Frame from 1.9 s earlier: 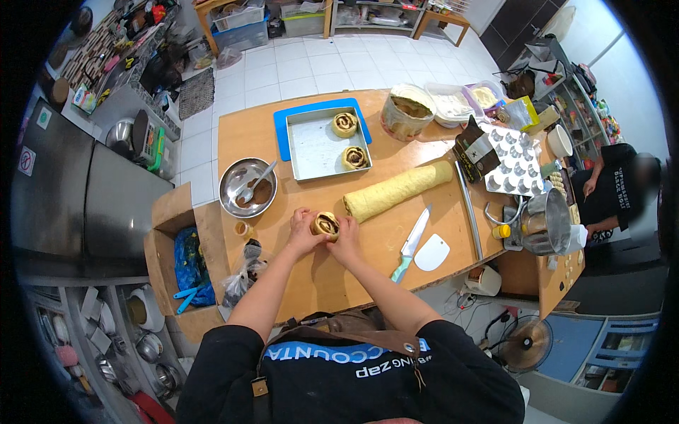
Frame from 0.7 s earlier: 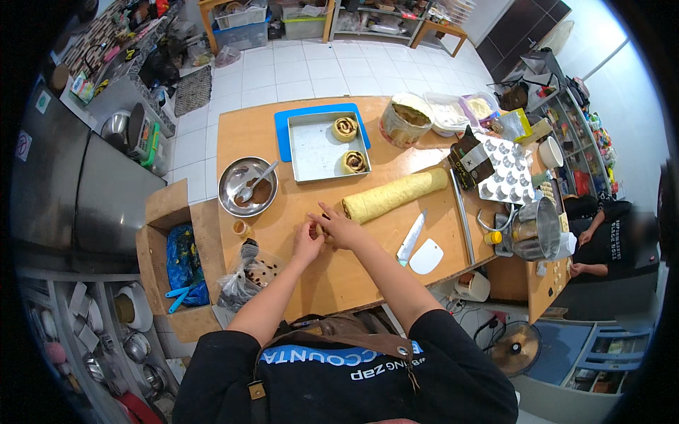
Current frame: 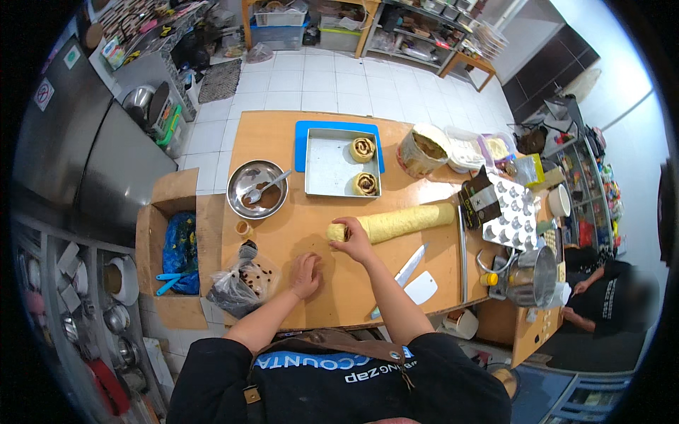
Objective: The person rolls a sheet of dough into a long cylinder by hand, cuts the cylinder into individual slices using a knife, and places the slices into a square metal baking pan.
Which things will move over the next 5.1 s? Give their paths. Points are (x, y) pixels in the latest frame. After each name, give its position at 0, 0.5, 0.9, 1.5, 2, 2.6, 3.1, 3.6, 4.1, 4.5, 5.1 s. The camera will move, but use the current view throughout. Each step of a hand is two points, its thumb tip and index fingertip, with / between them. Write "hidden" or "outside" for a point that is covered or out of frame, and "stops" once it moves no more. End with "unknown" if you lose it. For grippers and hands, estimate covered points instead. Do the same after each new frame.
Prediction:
cinnamon roll dough slice: (337, 232) (335, 141) (331, 142) (339, 133) (338, 142) (338, 142) (338, 156) (340, 151) (336, 157) stops
square metal baking pan: (343, 163) (343, 163) (343, 163) (343, 163) (333, 165) (341, 183) stops
left hand: (318, 272)/(317, 256) (320, 280)/(322, 267) (321, 280)/(323, 269) (321, 281)/(323, 269) (320, 284)/(320, 272) (337, 245)/(332, 224) (343, 182)/(327, 154) (344, 176)/(330, 151) (330, 164)/(324, 159) (329, 162)/(325, 154) (348, 184)/(336, 160)
right hand: (332, 244)/(334, 223) (336, 159)/(330, 141) (336, 159)/(326, 144) (348, 153)/(335, 128) (347, 162)/(324, 138) (355, 150)/(348, 149) (351, 153)/(350, 153) (353, 147)/(353, 145) (339, 162)/(341, 158) (340, 159)/(341, 155) (362, 148)/(362, 144)

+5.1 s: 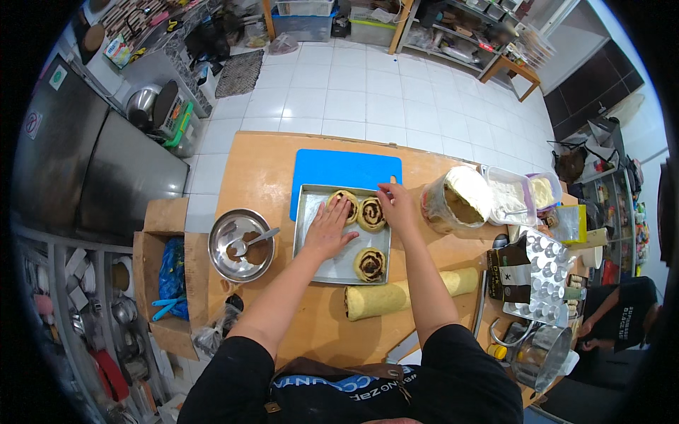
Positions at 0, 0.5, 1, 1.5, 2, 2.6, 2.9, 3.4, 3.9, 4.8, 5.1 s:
left hand: (357, 234)/(346, 201) (354, 227)/(341, 191) (343, 224)/(338, 193) (354, 221)/(351, 190) (355, 230)/(346, 191) (362, 242)/(357, 238) (361, 243)/(369, 227) (366, 237)/(362, 227) (382, 220)/(384, 218) (386, 240)/(381, 215) (384, 236)/(383, 207)
right hand: (379, 192)/(380, 185) (375, 202)/(376, 191) (350, 225)/(348, 193) (366, 212)/(365, 185) (366, 235)/(369, 189) (391, 238)/(385, 225) (382, 244)/(375, 236) (400, 216)/(400, 210) (391, 218)/(392, 215) (388, 202)/(386, 191) (393, 197)/(396, 192)

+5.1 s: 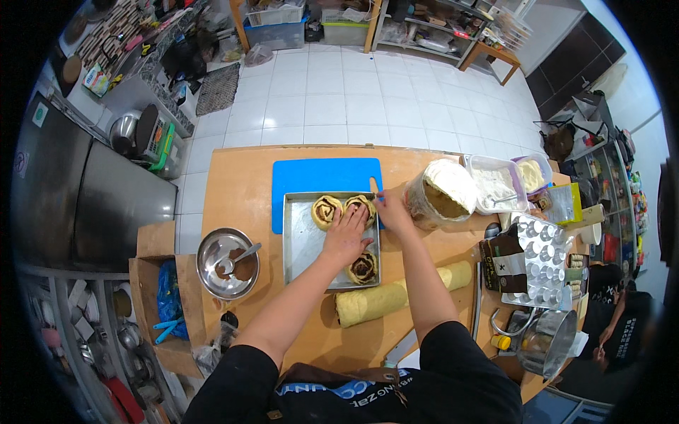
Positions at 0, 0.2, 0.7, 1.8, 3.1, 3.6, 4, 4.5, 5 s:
left hand: (370, 239)/(366, 210) (366, 232)/(366, 206) (368, 227)/(367, 203) (357, 232)/(367, 205) (357, 234)/(353, 199) (366, 236)/(361, 204) (365, 236)/(356, 196) (357, 239)/(350, 199) (364, 229)/(365, 201)
right hand: (376, 199)/(378, 194) (372, 203)/(375, 197) (371, 204)/(374, 201) (368, 235)/(378, 202) (372, 221)/(370, 203) (375, 213)/(369, 203) (369, 205)/(367, 202) (370, 222)/(377, 199) (370, 237)/(379, 210)

